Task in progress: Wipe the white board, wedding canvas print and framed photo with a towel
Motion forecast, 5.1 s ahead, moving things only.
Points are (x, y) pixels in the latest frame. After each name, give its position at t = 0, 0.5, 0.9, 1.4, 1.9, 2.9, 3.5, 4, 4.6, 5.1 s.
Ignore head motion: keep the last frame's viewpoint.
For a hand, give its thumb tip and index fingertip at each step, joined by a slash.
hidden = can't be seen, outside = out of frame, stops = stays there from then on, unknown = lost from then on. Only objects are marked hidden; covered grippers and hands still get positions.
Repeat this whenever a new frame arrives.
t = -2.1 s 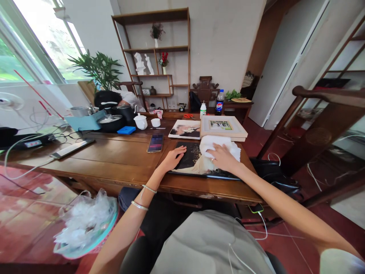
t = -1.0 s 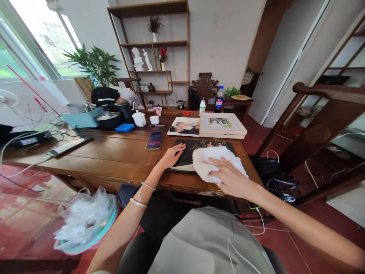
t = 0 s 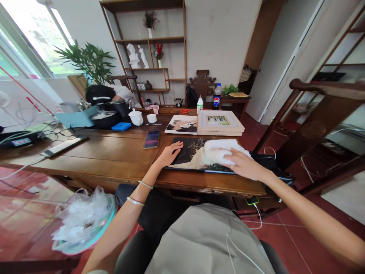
white towel: (225, 152) (226, 147) (222, 166) (215, 140) (209, 153) (202, 155) (210, 140) (210, 139) (203, 146) (196, 139)
right hand: (228, 164)/(221, 162) (223, 154)/(216, 152) (228, 186)/(217, 185) (210, 147)/(203, 145) (207, 168)/(196, 164) (193, 171)/(185, 164) (202, 147)/(196, 141) (203, 147)/(196, 141) (195, 151)/(189, 146) (184, 139)/(182, 136)

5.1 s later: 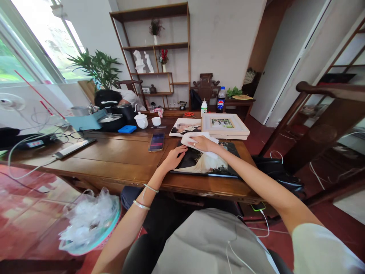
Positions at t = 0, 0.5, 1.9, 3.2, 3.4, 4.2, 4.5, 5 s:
white towel: (200, 142) (228, 145) (208, 156) (222, 162) (218, 170) (231, 173) (227, 152) (223, 162)
right hand: (189, 143)/(187, 139) (219, 145)/(217, 141) (208, 176)/(196, 171) (222, 177)/(213, 176) (224, 189)/(213, 188) (242, 191)/(227, 190) (223, 160)/(221, 160) (225, 178)/(216, 178)

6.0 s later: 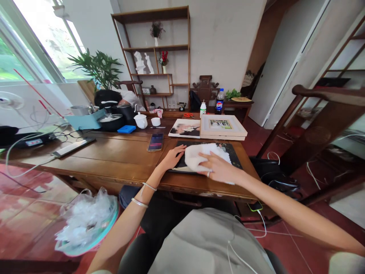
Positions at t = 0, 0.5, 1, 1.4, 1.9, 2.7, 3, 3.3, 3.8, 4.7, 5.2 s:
white towel: (206, 158) (203, 158) (206, 148) (194, 141) (226, 150) (221, 145) (215, 166) (220, 150) (224, 160) (206, 162) (209, 145)
right hand: (206, 173)/(196, 171) (191, 172)/(186, 166) (193, 153)/(192, 151) (183, 143)/(181, 140) (221, 159)/(215, 156) (215, 152)/(211, 150) (220, 184)/(207, 183) (215, 157)/(211, 154) (226, 175)/(217, 174) (204, 180)/(193, 175) (201, 151)/(196, 147)

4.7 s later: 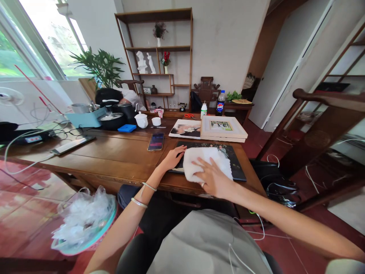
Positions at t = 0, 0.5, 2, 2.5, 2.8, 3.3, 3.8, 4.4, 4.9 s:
white towel: (206, 164) (209, 147) (195, 142) (230, 152) (220, 170) (225, 149) (217, 165) (219, 162) (218, 147)
right hand: (204, 181)/(193, 176) (202, 152)/(196, 148) (185, 144)/(182, 141) (225, 159)/(221, 156) (227, 187)/(217, 188) (222, 156)/(215, 151) (225, 182)/(213, 180) (220, 178)/(211, 176) (213, 156)/(208, 153)

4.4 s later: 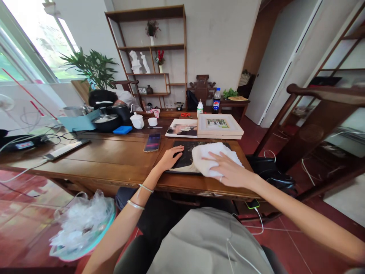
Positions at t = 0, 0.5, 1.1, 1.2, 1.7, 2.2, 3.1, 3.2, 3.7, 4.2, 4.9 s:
white towel: (216, 159) (214, 145) (204, 153) (207, 148) (196, 160) (202, 162) (208, 143) (219, 145) (214, 169) (219, 143) (215, 152)
left hand: (183, 153)/(186, 150) (183, 153)/(186, 150) (182, 153)/(187, 150) (182, 153)/(186, 150) (179, 147)/(183, 145) (182, 152)/(186, 149) stops
right hand: (217, 175)/(208, 173) (210, 154)/(205, 151) (203, 169)/(192, 165) (203, 158)/(194, 154) (183, 176)/(178, 168) (203, 177)/(196, 179) (199, 146)/(196, 142) (210, 147)/(207, 144) (216, 185)/(210, 186) (212, 146)/(208, 142) (211, 157)/(206, 155)

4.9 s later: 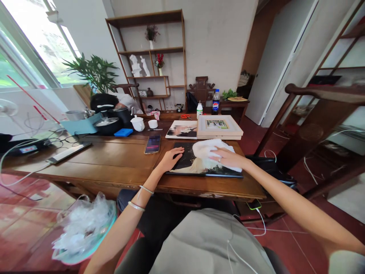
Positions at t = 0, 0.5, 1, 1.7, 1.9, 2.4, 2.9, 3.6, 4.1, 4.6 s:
white towel: (214, 153) (206, 160) (208, 144) (204, 150) (200, 156) (201, 166) (194, 142) (229, 149) (216, 159) (217, 148)
right hand: (210, 158)/(206, 156) (205, 174)/(196, 175) (199, 149)/(194, 147) (195, 160)/(191, 158) (191, 169)/(186, 167) (201, 181)/(193, 182) (183, 142)/(182, 140) (221, 149)/(219, 146) (211, 167)/(207, 166) (211, 153)/(210, 156)

